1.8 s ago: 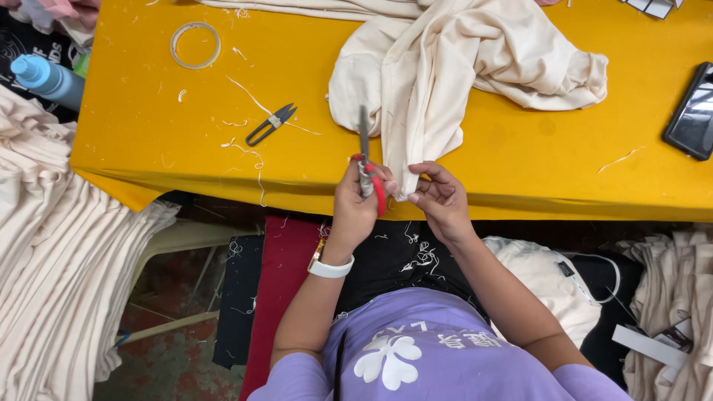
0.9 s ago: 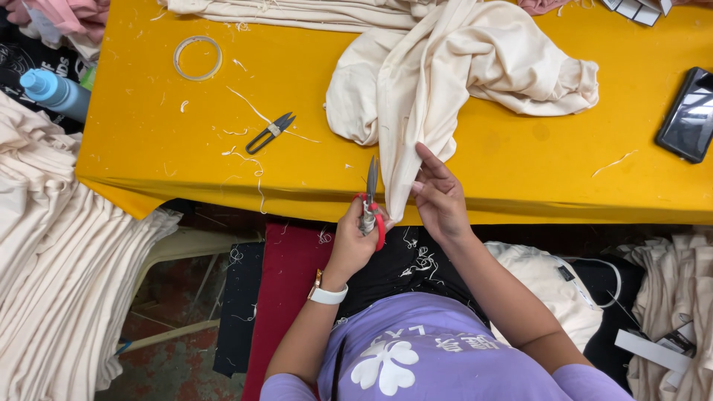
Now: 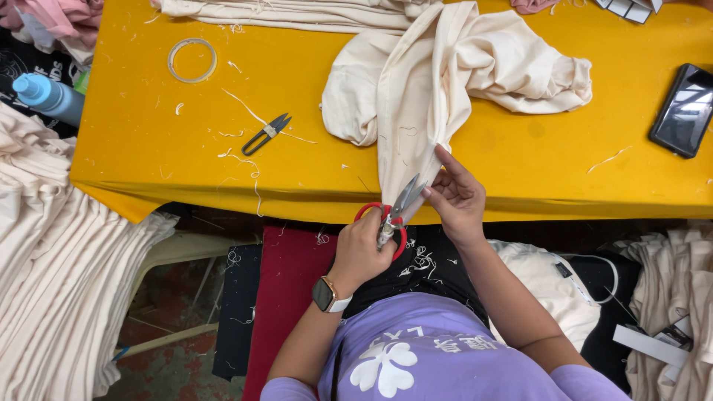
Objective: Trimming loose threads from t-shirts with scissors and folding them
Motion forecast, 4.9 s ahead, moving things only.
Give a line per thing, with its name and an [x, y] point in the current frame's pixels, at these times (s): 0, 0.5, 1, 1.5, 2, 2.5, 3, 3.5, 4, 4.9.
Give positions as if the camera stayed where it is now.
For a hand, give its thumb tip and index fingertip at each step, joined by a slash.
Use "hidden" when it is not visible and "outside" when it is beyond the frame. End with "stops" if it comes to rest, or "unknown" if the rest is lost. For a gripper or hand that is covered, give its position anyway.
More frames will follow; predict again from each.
red-handled scissors: [393, 217] [399, 215] [401, 214] [404, 211] [410, 207] [412, 208] [413, 207] [417, 209] [417, 205] [416, 202]
left hand: [388, 238]/[384, 225] [392, 239]/[390, 222] [393, 242]/[392, 225] [396, 239]/[397, 224] [404, 235]/[403, 218] [407, 235]/[404, 217] [405, 238]/[406, 223] [407, 238]/[410, 222] [410, 236]/[410, 217] [410, 231]/[413, 217]
right hand: [421, 191]/[441, 149] [423, 190]/[443, 148] [430, 184]/[444, 152] [434, 183]/[446, 154] [428, 187]/[442, 151] [435, 186]/[447, 152] [440, 183]/[451, 154] [443, 186]/[457, 156] [440, 188]/[457, 151] [439, 182]/[459, 145]

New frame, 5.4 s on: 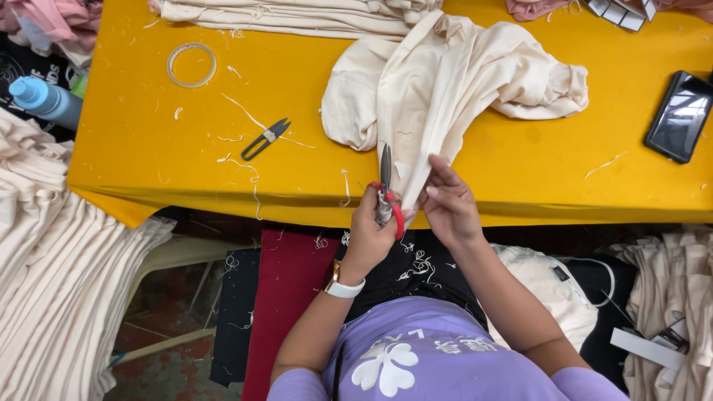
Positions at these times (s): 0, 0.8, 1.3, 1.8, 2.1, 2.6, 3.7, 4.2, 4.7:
red-handled scissors: [385, 194] [386, 223] [384, 226] [393, 238] [387, 231] [402, 216] [409, 214] [415, 211] [419, 209]
cream FUBU t-shirt: [438, 91] [439, 97] [438, 96] [436, 103] stops
left hand: [413, 211]/[395, 197] [409, 241]/[396, 227] [400, 246]/[389, 231] [397, 257]/[393, 241] [392, 252]/[385, 236] [397, 239]/[394, 224] [403, 242]/[402, 226] [409, 235]/[409, 219] [414, 236]/[410, 222]
right hand: [428, 193]/[434, 158] [430, 182]/[436, 145] [431, 182]/[446, 143] [435, 186]/[452, 142] [429, 190]/[451, 147] [428, 193]/[455, 152] [438, 188]/[455, 158] [435, 192]/[452, 160] [441, 187]/[458, 155]

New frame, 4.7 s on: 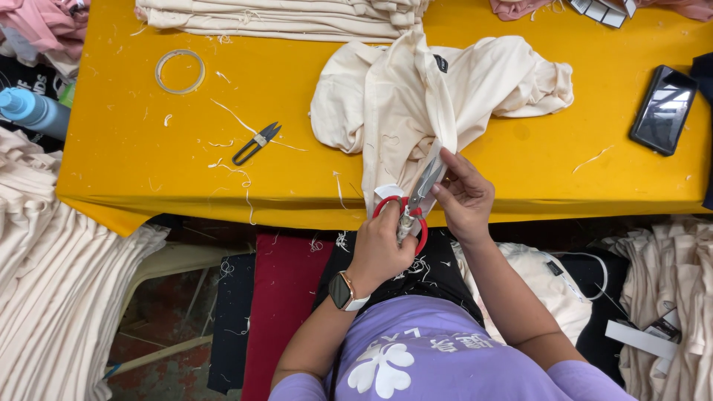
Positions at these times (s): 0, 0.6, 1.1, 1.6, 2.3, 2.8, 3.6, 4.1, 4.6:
left hand: [409, 234]/[404, 220] [409, 235]/[407, 217] [409, 234]/[409, 218] [409, 234]/[408, 217] [408, 232]/[410, 217] [414, 231]/[412, 213] [412, 234]/[414, 217] [417, 231]/[414, 214] [411, 215]/[407, 198]

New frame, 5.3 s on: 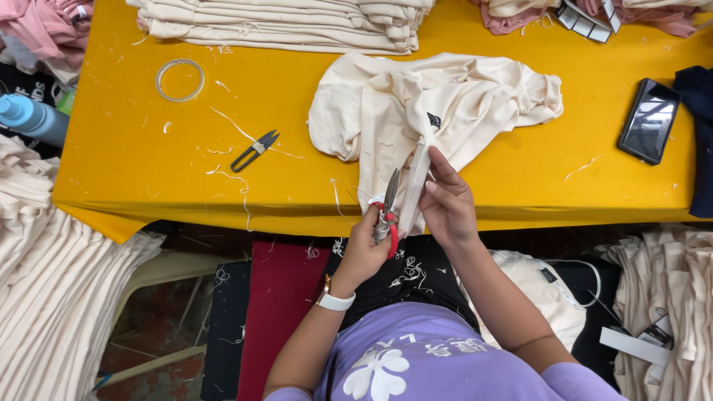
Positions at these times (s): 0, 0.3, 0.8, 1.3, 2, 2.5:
red-handled scissors: [385, 215] [387, 219] [401, 215] [405, 212] [408, 207] [333, 179]
left hand: [403, 233]/[394, 219] [404, 238]/[400, 215] [398, 241]/[393, 227] [401, 241]/[400, 226] [403, 233]/[401, 215] [345, 196]/[326, 174]
right hand: [427, 186]/[434, 148] [425, 191]/[439, 156] [424, 196]/[443, 161] [423, 197]/[443, 164] [421, 201]/[440, 169] [447, 184]/[466, 149]

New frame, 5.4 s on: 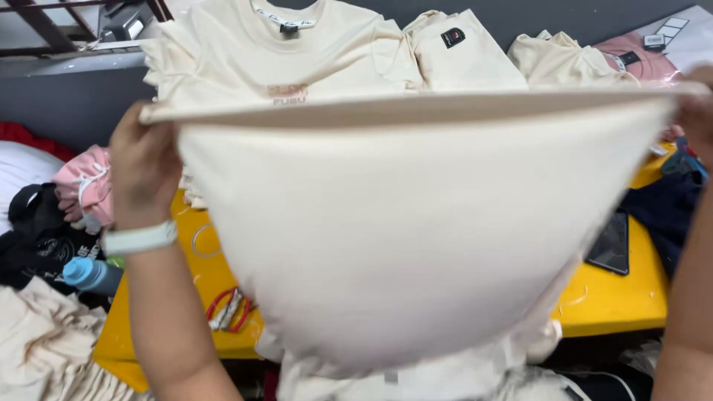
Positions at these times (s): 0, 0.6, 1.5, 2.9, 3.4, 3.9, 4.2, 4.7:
cream FUBU t-shirt: [412, 239] [393, 181] [399, 183] [392, 206] [394, 189] [394, 102] [373, 90] [402, 266]
left hand: [176, 122]/[172, 115] [256, 63]/[247, 59] [239, 281]/[236, 283] [219, 309]/[211, 298] [222, 274]/[234, 271] [270, 137]/[281, 140] [153, 107]/[150, 84] [237, 176]/[224, 172]
right hand: [649, 70]/[657, 83] [511, 51]/[519, 32] [568, 253]/[591, 257] [591, 275]/[583, 265] [594, 227]/[583, 213] [502, 133]/[494, 112] [607, 91]/[611, 56] [587, 155]/[592, 141]

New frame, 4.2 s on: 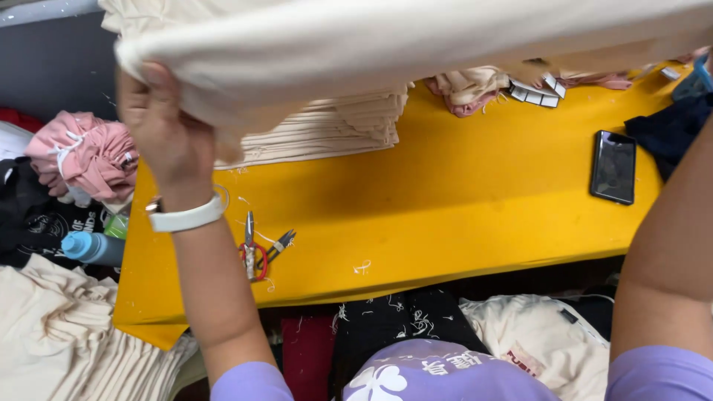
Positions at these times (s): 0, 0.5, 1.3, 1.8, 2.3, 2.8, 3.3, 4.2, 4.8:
cream FUBU t-shirt: [390, 45] [417, 231] [413, 207] [406, 212] [412, 218] [424, 174] [416, 232] stops
left hand: [158, 70]/[152, 45] [246, 145]/[233, 141] [288, 257]/[281, 272] [273, 204]/[269, 216] [266, 224]/[258, 230] [219, 213]/[204, 203] [274, 330]/[280, 317] [269, 228]/[264, 218] [257, 214]/[248, 213]
right hand: [640, 38]/outside [609, 110]/[615, 96] [544, 219]/[554, 232] [547, 184]/[554, 188] [576, 184]/[586, 176] [672, 151]/[670, 144] [598, 276]/[592, 273] [583, 203]/[595, 203] [605, 187]/[607, 182]

